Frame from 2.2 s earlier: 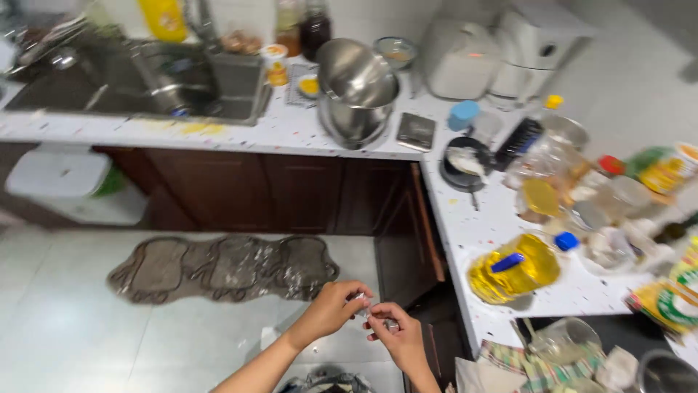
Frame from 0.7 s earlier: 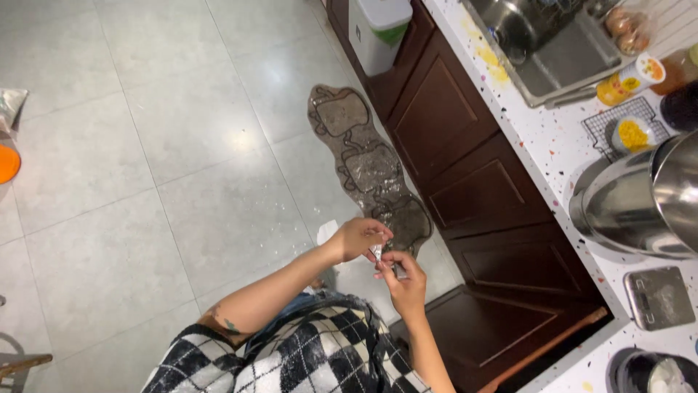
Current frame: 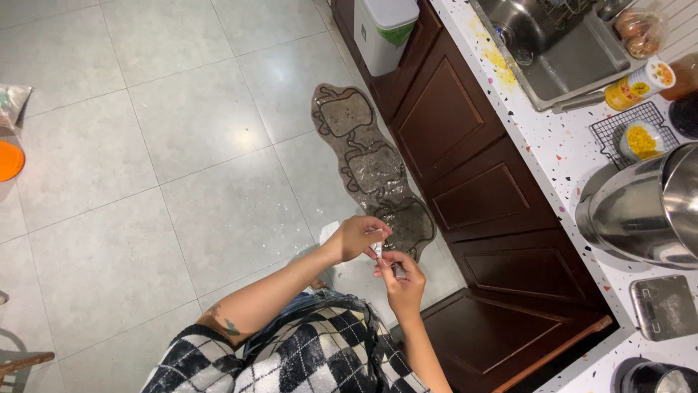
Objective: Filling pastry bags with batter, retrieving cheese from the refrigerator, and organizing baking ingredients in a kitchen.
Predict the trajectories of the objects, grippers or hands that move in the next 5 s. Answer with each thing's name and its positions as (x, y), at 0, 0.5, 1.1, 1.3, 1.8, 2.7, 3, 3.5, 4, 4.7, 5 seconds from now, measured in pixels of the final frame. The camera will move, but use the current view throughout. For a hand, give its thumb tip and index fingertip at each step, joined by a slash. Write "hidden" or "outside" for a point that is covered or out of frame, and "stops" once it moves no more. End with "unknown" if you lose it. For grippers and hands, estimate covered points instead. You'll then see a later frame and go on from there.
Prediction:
triangular cheese wedge: (376, 248) (372, 255) (375, 249) (376, 247) (381, 244) (418, 122) (451, 70) (454, 43) outside outside outside
triangular cheese wedge: (398, 272) (398, 271) (397, 271) (400, 268) (408, 263) (438, 132) (471, 78) (476, 48) hidden hidden hidden
foil cheese wrapper: (376, 248) (372, 255) (375, 249) (376, 247) (381, 244) (418, 122) (451, 70) (454, 43) outside outside outside
foil cheese wrapper: (398, 272) (398, 271) (397, 271) (400, 268) (408, 263) (438, 132) (471, 78) (476, 48) hidden hidden hidden
left hand: (384, 233)/(388, 232) (382, 243)/(386, 243) (383, 237)/(387, 238) (383, 232)/(388, 233) (388, 228)/(392, 229) (425, 106)/(426, 108) (457, 55)/(457, 56) (460, 23)/(461, 28) outside outside outside
right hand: (382, 261)/(384, 256) (375, 266)/(377, 263) (381, 265)/(383, 265) (384, 262)/(387, 255) (391, 255)/(389, 254) (423, 133)/(424, 129) (454, 85)/(456, 80) (463, 52)/(461, 53) outside outside outside

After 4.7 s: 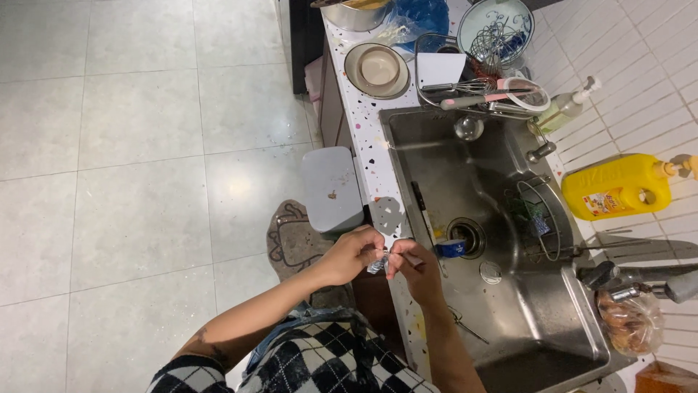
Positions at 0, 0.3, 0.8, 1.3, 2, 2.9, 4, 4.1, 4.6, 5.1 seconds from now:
triangular cheese wedge: (376, 263) (390, 232) (403, 225) (411, 249) (420, 243) (423, 238) (415, 248) (415, 253) (406, 248) (387, 214)
foil cheese wrapper: (376, 265) (392, 232) (415, 238) (421, 249) (422, 253) (434, 240) (432, 255) (433, 260) (432, 261) (461, 272)
left hand: (382, 254)/(379, 249) (383, 224)/(387, 224) (388, 208)/(396, 208) (401, 228)/(406, 227) (414, 249)/(416, 226) (426, 254)/(423, 228) (411, 253)/(416, 236) (407, 253)/(415, 238) (403, 252)/(411, 237) (388, 216)/(395, 208)
right hand: (393, 256)/(391, 254) (422, 253)/(421, 252) (435, 258)/(436, 252) (419, 243)/(421, 241) (431, 240)/(431, 243) (435, 243)/(431, 244) (431, 254)/(429, 255) (433, 255)/(432, 258) (427, 255)/(423, 257) (436, 271)/(440, 265)

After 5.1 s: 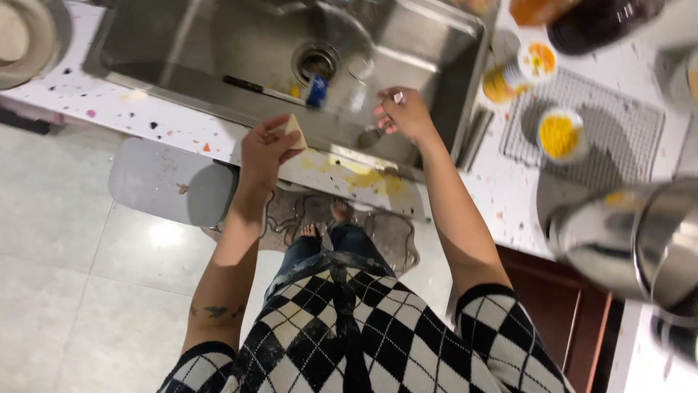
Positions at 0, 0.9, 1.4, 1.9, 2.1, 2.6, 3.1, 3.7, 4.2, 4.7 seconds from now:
triangular cheese wedge: (294, 133) (567, 369) outside hidden hidden hidden hidden hidden hidden hidden
triangular cheese wedge: hidden hidden hidden hidden (481, 237) (374, 209) (359, 192) (346, 206) (249, 240) (245, 246)
foil cheese wrapper: (399, 98) hidden hidden (385, 160) stops
foil cheese wrapper: hidden hidden hidden hidden (481, 237) (374, 209) (359, 192) (346, 206) (249, 240) (245, 246)
left hand: (297, 136)/(292, 119) (564, 379)/(594, 350) (541, 378)/(551, 366) (512, 306)/(510, 287) (478, 277)/(468, 251) (380, 232)/(366, 216) (368, 204)/(362, 192) (362, 230)/(352, 217) (269, 257)/(220, 253) (260, 268)/(220, 264)
right hand: (382, 112)/(378, 102) (555, 376)/(558, 364) outside unknown

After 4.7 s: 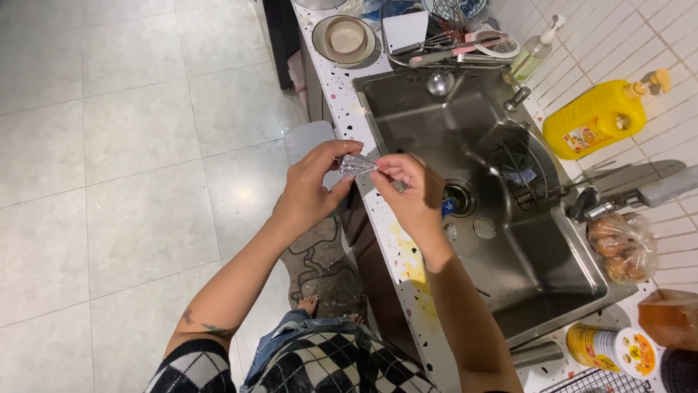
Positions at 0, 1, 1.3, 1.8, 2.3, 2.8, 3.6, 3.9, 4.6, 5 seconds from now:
triangular cheese wedge: (356, 165) (350, 182) (350, 190) (353, 202) (349, 201) (364, 203) (366, 195) (376, 206) (377, 197) (375, 193)
foil cheese wrapper: (356, 165) (350, 182) (350, 190) (353, 202) (349, 201) (365, 206) (367, 208) (376, 219) (378, 217) (386, 190)
left hand: (350, 178)/(355, 145) (349, 199)/(362, 152) (350, 210)/(368, 160) (350, 215)/(367, 184) (361, 216)/(361, 205) (367, 198)/(367, 194) (348, 176)/(351, 174) (363, 184)/(367, 180) (378, 205)/(374, 180) (374, 204)/(372, 175)
right hand: (373, 175)/(379, 162) (366, 201)/(371, 190) (364, 216)/(372, 204) (369, 218)/(372, 216) (371, 212)/(370, 211) (378, 204)/(380, 202) (390, 205)/(394, 193) (386, 207)/(388, 197) (391, 198)/(390, 193) (396, 195)/(391, 193)

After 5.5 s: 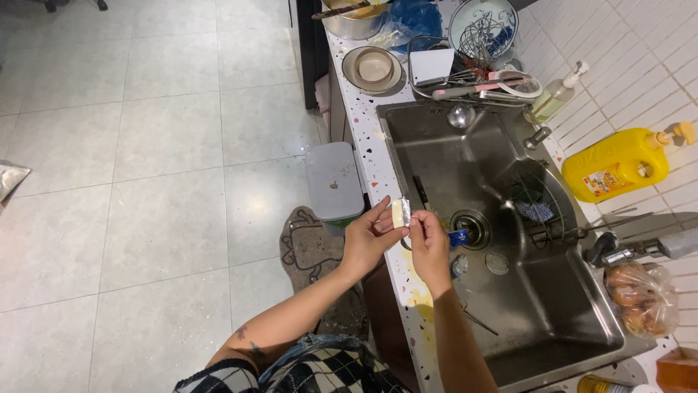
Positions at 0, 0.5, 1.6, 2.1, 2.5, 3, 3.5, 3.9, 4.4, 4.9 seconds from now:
triangular cheese wedge: (398, 214) (397, 217) (436, 266) outside outside outside hidden hidden hidden hidden
left hand: (403, 231)/(387, 198) (402, 229)/(393, 200) (429, 268)/(440, 246) outside/(489, 388) outside outside outside outside outside (118, 313)/(95, 330)
right hand: (413, 221)/(411, 219) (421, 222)/(417, 221) (513, 312)/(516, 304) outside/(450, 392) outside outside outside outside outside (100, 187)/(79, 181)

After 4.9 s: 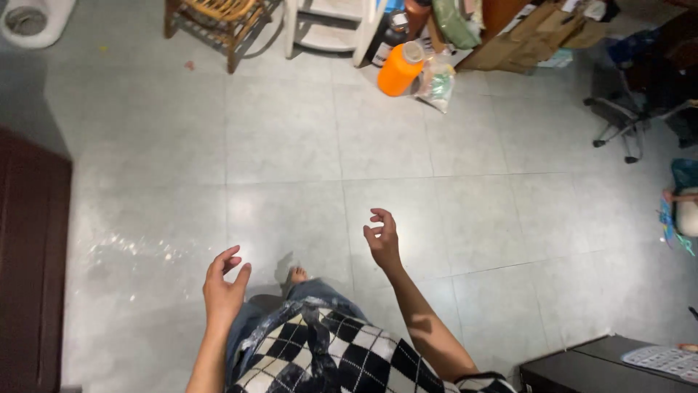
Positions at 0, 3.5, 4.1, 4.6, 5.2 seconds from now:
white step stool with handrails: (330, 22) (308, 109) outside outside outside
left hand: (245, 265)/(234, 248) (339, 154)/(343, 151) (247, 391)/(258, 376) outside outside
right hand: (364, 227)/(371, 210) (177, 188)/(168, 193) outside outside outside

